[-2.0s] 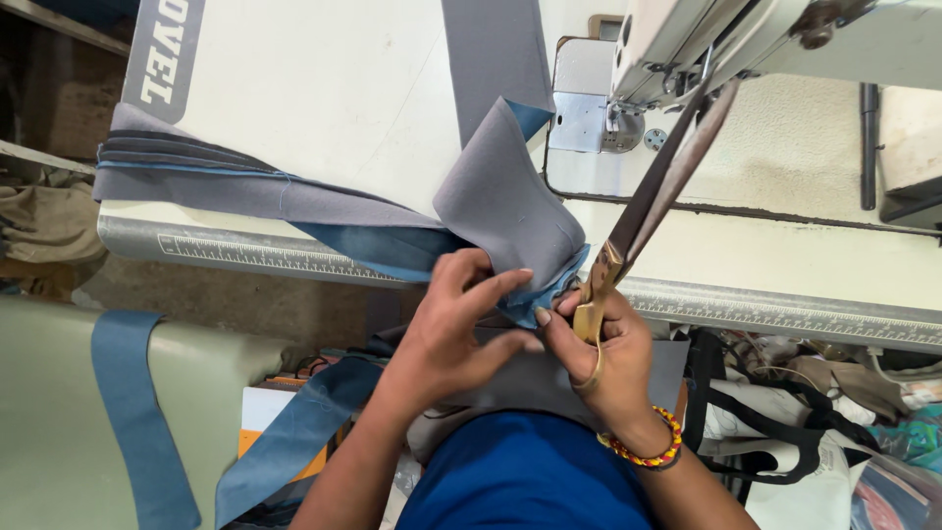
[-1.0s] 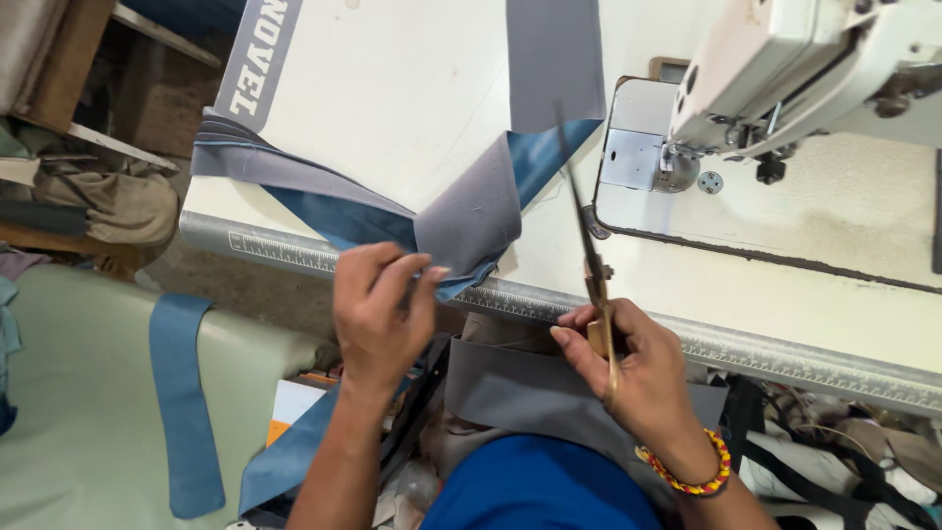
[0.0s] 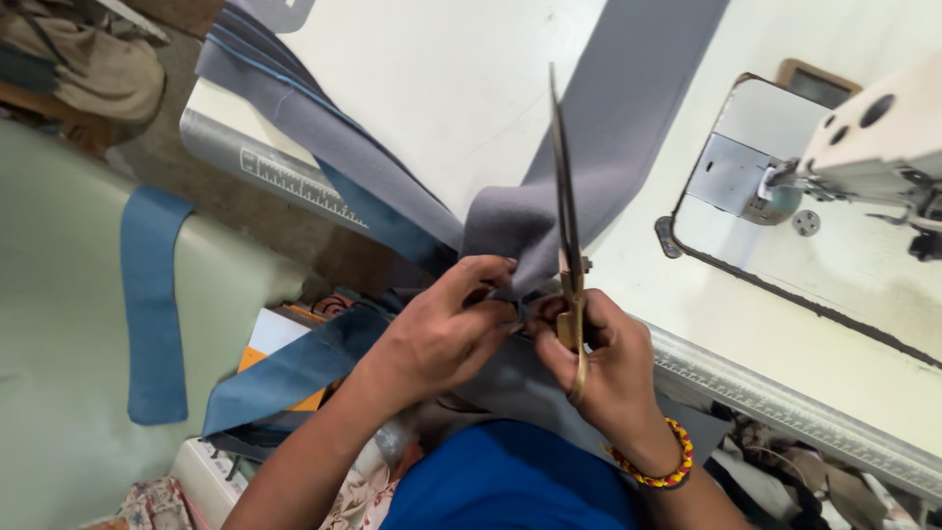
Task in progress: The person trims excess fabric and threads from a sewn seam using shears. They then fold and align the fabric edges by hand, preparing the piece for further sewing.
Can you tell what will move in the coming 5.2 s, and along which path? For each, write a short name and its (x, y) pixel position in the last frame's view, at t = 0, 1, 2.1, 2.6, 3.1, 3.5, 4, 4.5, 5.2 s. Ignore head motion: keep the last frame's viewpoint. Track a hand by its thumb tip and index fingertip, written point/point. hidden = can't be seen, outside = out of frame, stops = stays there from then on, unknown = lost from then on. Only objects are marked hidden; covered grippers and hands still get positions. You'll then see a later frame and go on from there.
large brass-handled shears: (571, 265) (860, 354) outside outside (841, 460) (818, 474) (913, 507) (858, 475) (843, 487)
grey and blue zippered fabric piece: (478, 236) (494, 311) (628, 448) (608, 464) (617, 441) (627, 430) outside (740, 516) outside
left hand: (505, 333)/(507, 315) (589, 474)/(587, 434) outside outside (762, 506)/(817, 500) (767, 494)/(814, 500) (763, 521)/outside (717, 528)/outside outside
right hand: (540, 333)/(548, 316) (721, 428)/(753, 414) outside outside (764, 511)/(787, 509) (737, 514)/(775, 516) outside/(808, 522) outside/(758, 514) outside

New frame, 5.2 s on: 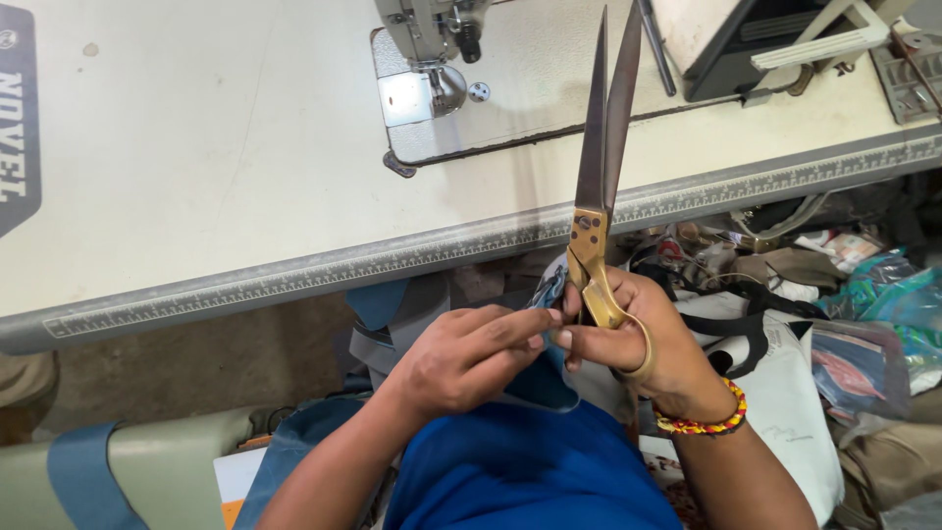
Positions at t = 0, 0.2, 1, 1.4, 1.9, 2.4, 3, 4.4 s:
large brass-handled shears: (592, 224) (567, 200) (575, 329) (579, 374) (577, 379) (580, 374) (674, 382) (639, 356)
grey and blue zippered fabric piece: (537, 361) (510, 358) (406, 240) (433, 229) (442, 232) (467, 225) (555, 239) (87, 273)
left hand: (527, 353)/(521, 347) (493, 324)/(497, 319) (382, 222)/(383, 212) (416, 234)/(417, 219) (424, 239)/(428, 222) (459, 234)/(451, 215) (542, 263)/(552, 238) (337, 130)/(329, 110)
right hand: (564, 337)/(567, 310) (534, 325)/(539, 297) (595, 393)/(591, 394) (589, 420)/(594, 425) (594, 427)/(603, 441) (591, 422)/(607, 449) (674, 430)/(672, 457) (650, 412)/(648, 421)

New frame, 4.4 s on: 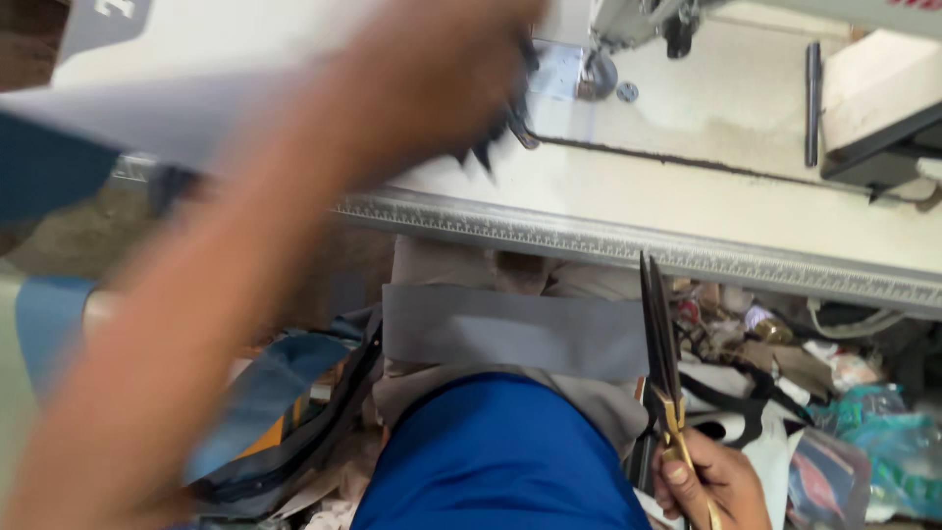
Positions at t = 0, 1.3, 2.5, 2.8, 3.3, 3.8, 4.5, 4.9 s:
large brass-handled shears: (670, 405) (618, 399) (627, 398) (629, 400) (622, 398) (620, 394) (628, 396) (634, 400)
grey and blue zippered fabric piece: (250, 125) (440, 181) stops
left hand: (558, 78)/(560, 54) (551, 211)/(573, 166) (551, 213)/(578, 166) (554, 215)/(580, 169) (549, 213)/(577, 166) (549, 214)/(574, 167) (552, 216)/(578, 175) (542, 204)/(567, 167)
right hand: (668, 462)/(656, 468) (624, 454)/(635, 478) (641, 455)/(650, 482) (649, 458)/(659, 494) (654, 456)/(663, 495) (640, 457)/(655, 494) (639, 456)/(654, 486) (634, 456)/(650, 474)

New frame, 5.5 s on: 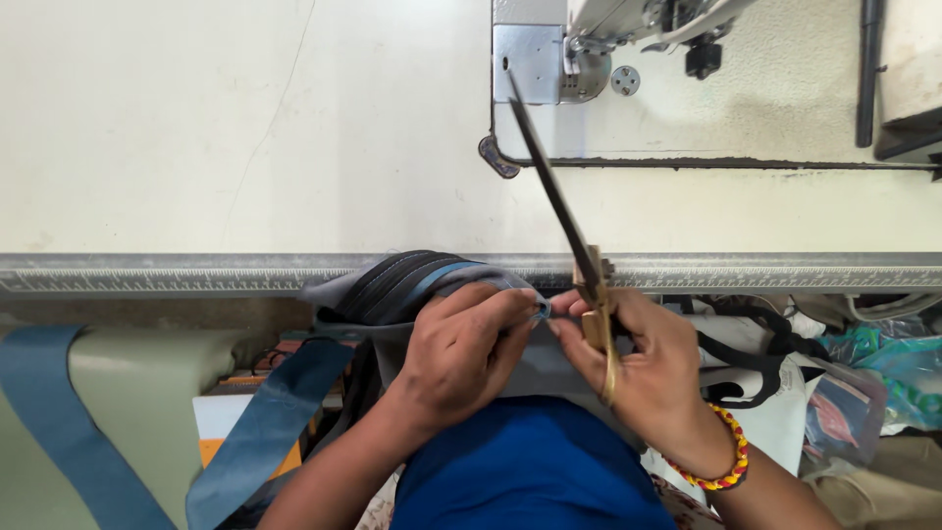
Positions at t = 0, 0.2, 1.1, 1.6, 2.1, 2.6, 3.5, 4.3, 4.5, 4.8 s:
large brass-handled shears: (592, 272) (578, 292) (525, 275) (583, 257) (583, 414) (579, 411) (569, 413) (583, 260) (543, 218) (550, 218)
grey and blue zippered fabric piece: (419, 287) (422, 291) (409, 339) (428, 333) (406, 285) (421, 257) (435, 242) (428, 251) (419, 256) (415, 261)
left hand: (533, 318)/(530, 297) (530, 325)/(526, 308) (498, 384)/(486, 372) (465, 381)/(468, 385) (477, 306)/(473, 302) (493, 281)/(483, 278) (512, 270)/(502, 264) (471, 307)/(484, 281) (453, 320)/(477, 287) (458, 300)/(456, 277)
right hand: (558, 330)/(575, 299) (558, 333)/(574, 312) (516, 363)/(526, 344) (544, 382)/(562, 334) (644, 466)/(603, 472) (629, 474)/(607, 496) (594, 481)/(612, 517) (534, 343)/(552, 313) (498, 290)/(516, 263) (504, 288)/(515, 268)

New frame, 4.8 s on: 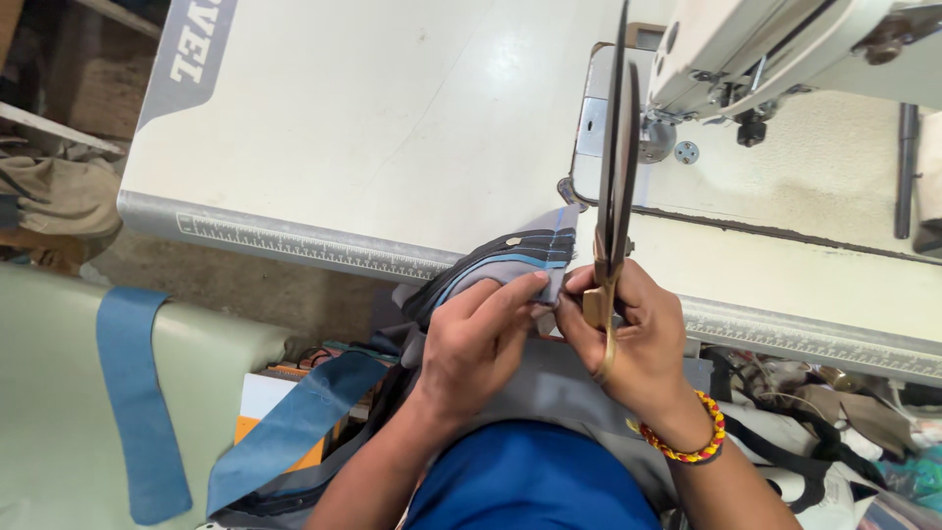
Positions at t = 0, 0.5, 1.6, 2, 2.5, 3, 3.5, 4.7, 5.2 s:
large brass-handled shears: (611, 250) (617, 248) (645, 187) (635, 179) (663, 195) (702, 272) (692, 284) (610, 418) (610, 420)
grey and blue zippered fabric piece: (493, 265) (487, 274) (540, 291) (541, 283) (534, 251) (571, 275) (574, 262) (601, 234) (601, 233)
left hand: (522, 302)/(527, 280) (529, 292)/(531, 285) (549, 284)/(548, 270) (535, 280)/(539, 269) (534, 269)/(537, 253) (588, 315)/(596, 298) (587, 298)/(587, 288) (610, 264)/(604, 267) (609, 264)/(604, 266)
right hand: (561, 304)/(574, 288) (563, 314)/(575, 296) (587, 283)/(600, 269) (579, 278)/(596, 257) (587, 278)/(605, 262) (624, 324)/(647, 317) (622, 329)/(644, 319) (602, 466)/(596, 497) (599, 465)/(594, 496)

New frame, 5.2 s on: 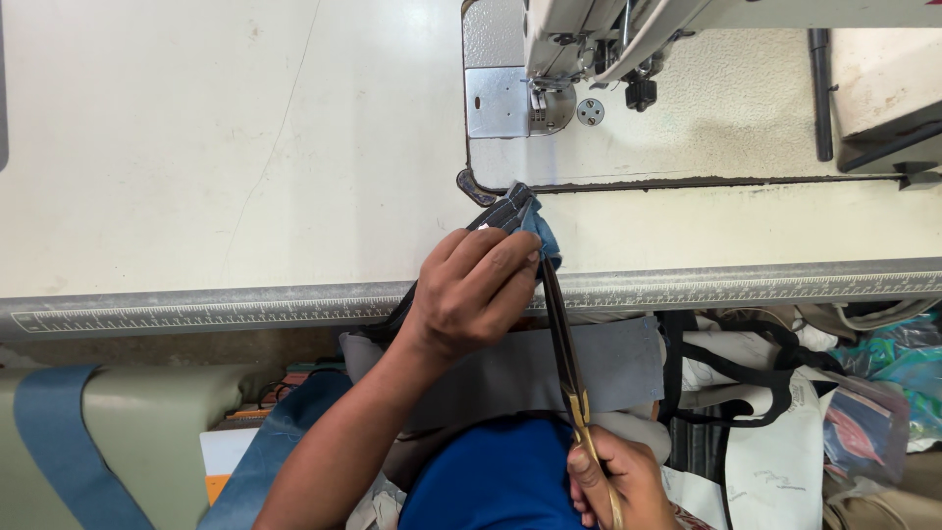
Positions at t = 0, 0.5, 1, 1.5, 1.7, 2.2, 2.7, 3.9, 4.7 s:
large brass-handled shears: (575, 397) (572, 400) (642, 257) (605, 228) (631, 246) (575, 405) (571, 410) (560, 410) (603, 281)
grey and blue zippered fabric piece: (512, 224) (516, 219) (527, 231) (524, 228) (528, 228) (526, 231) (526, 230) (527, 231) (518, 274)
left hand: (528, 256)/(523, 261) (524, 252)/(519, 256) (537, 276)/(536, 271) (532, 266)/(527, 261) (533, 264)/(529, 259) (531, 264)/(529, 265) (536, 273)/(530, 277) (530, 268)/(525, 277) (530, 323)/(530, 323)
right hand: (571, 448)/(573, 477) (563, 447)/(572, 474) (574, 306)/(600, 294) (564, 267)/(581, 261) (575, 310)/(595, 307) (575, 461)/(574, 491) (567, 458)/(568, 487) (554, 457)/(562, 490) (553, 321)/(575, 307)

